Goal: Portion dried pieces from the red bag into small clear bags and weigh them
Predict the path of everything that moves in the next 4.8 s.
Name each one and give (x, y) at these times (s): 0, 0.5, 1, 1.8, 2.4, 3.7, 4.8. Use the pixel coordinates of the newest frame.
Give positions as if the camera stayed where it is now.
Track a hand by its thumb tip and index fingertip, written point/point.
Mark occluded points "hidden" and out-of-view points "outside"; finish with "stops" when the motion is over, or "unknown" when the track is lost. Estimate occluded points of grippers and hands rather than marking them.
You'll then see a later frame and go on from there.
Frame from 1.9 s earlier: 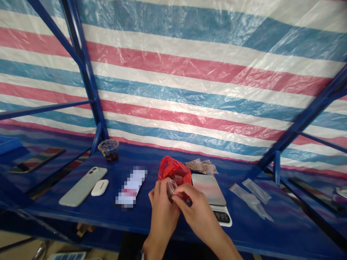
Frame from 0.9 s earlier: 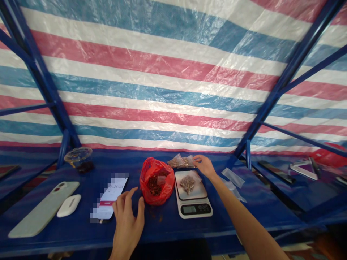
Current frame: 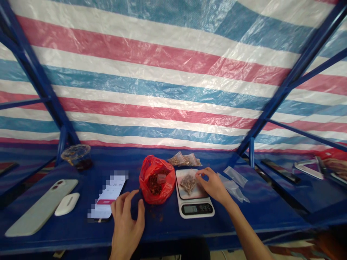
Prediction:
small clear zip bag of dried pieces: (189, 183) (156, 199) (146, 195) (151, 192) (147, 191) (188, 184) (188, 185)
small clear measuring cup: (162, 178) (162, 178) (159, 184) (151, 186) (162, 179) stops
left hand: (140, 200)/(138, 191) (158, 198)/(157, 188) (150, 192)/(149, 195) (147, 193)/(150, 188) (145, 191)/(146, 184) (140, 197)/(137, 187) (139, 198)/(139, 190)
right hand: (198, 174)/(196, 175) (156, 198)/(156, 201) (166, 186)/(154, 185) (159, 186)/(148, 185) (162, 185)/(157, 172) (213, 173)/(209, 173) (195, 173)/(194, 173)

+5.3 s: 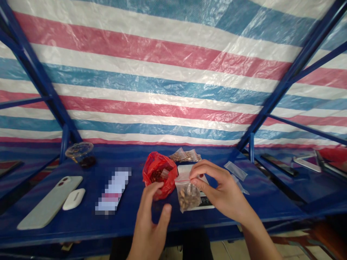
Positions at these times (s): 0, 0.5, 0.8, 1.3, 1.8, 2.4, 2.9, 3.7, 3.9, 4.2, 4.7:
small clear zip bag of dried pieces: (188, 194) (189, 169) (197, 147) (168, 195) (152, 199) (160, 213) (186, 227) (192, 176) stops
left hand: (163, 199)/(161, 186) (165, 190)/(165, 178) (148, 195)/(147, 186) (173, 201)/(163, 183) (158, 199)/(153, 190) (163, 213)/(159, 200) (185, 234)/(175, 211) (152, 197)/(153, 187) (145, 192)/(146, 184) (144, 194)/(145, 188) (144, 194)/(146, 190)
right hand: (193, 177)/(191, 181) (198, 159)/(197, 157) (204, 141)/(205, 140) (176, 187)/(175, 187) (214, 204)/(209, 199) (206, 229)/(201, 221) (200, 210)/(198, 214) (221, 171)/(217, 170) (221, 171)/(217, 171) (221, 171)/(217, 171) (214, 169)/(209, 170)

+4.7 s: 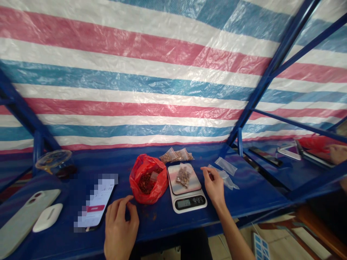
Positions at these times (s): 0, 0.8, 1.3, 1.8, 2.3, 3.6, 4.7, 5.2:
small clear zip bag of dried pieces: (183, 176) (166, 186) (159, 183) (157, 186) (186, 179) (183, 180) (159, 182) (160, 183)
left hand: (131, 202)/(134, 196) (158, 196)/(154, 182) (152, 192)/(155, 183) (151, 192)/(147, 181) (131, 197)/(127, 185) (129, 202)/(130, 193) (152, 183)/(156, 178) (154, 185)/(157, 180)
right hand: (204, 168)/(200, 168) (165, 169)/(164, 174) (148, 173)/(153, 181) (150, 173)/(151, 177) (190, 167)/(190, 169) (205, 168)/(202, 169) (150, 168)/(149, 163) (150, 173)/(148, 170)

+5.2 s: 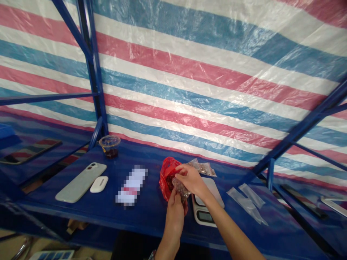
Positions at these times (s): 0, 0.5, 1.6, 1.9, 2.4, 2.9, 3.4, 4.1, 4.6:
small clear zip bag of dried pieces: (181, 188) (183, 187) (205, 193) (205, 193) (205, 193) (213, 195) (201, 187) (200, 194) (199, 201)
right hand: (177, 175)/(175, 172) (187, 176)/(186, 174) (228, 186)/(223, 186) (225, 187)/(220, 186) (220, 186)/(215, 185) (223, 189)/(219, 188) (206, 180)/(207, 171) (203, 185)/(204, 179) (202, 190)/(205, 182)

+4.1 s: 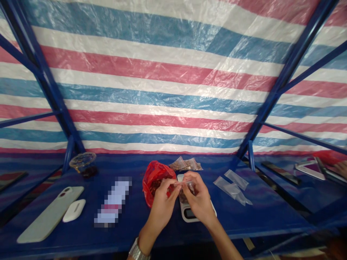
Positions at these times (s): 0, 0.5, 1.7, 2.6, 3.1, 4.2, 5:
small clear zip bag of dried pieces: (183, 193) (182, 200) (191, 166) stops
small clear zip bag: (223, 185) (223, 185) (222, 182) (157, 217) (138, 213) (145, 205) (143, 192)
left hand: (180, 185)/(181, 186) (177, 188)/(177, 195) (155, 194)/(155, 186) (167, 208)/(164, 201) (146, 198)/(142, 198) (151, 190)/(150, 192) (155, 184)/(152, 176)
right hand: (182, 183)/(184, 177) (181, 189)/(184, 180) (220, 182)/(218, 174) (170, 211)/(162, 199) (164, 189)/(161, 185) (163, 191)/(157, 188) (161, 191)/(156, 180)

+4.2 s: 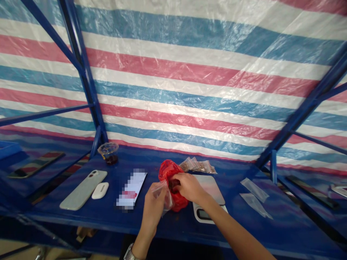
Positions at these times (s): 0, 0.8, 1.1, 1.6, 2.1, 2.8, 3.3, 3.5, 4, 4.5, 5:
small clear zip bag: (164, 196) (165, 182) (174, 181) (179, 181) (175, 185) (151, 193) (158, 207) (160, 213) (162, 202) (160, 196) (162, 197)
small clear measuring cup: (175, 185) (179, 180) (181, 176) (182, 178) (177, 182) (175, 181) (175, 205) (177, 198) (180, 191) (177, 189) (178, 184)
red plastic bag: (173, 184) (173, 184) (173, 184) (173, 184) (173, 184) (173, 184) (175, 192) (177, 190) stops
left hand: (167, 184)/(165, 185) (173, 178)/(170, 170) (177, 180)/(179, 170) (183, 184)/(184, 172) (185, 185)/(183, 177) (159, 187)/(156, 191) unknown
right hand: (176, 187)/(171, 183) (180, 185)/(176, 174) (180, 181)/(175, 171) (187, 184)/(173, 172) (188, 183)/(168, 177) (186, 185)/(169, 179) (183, 207)/(171, 206) (182, 200)/(174, 196) (188, 198)/(175, 188) (185, 197)/(173, 190) (181, 191)/(174, 182)

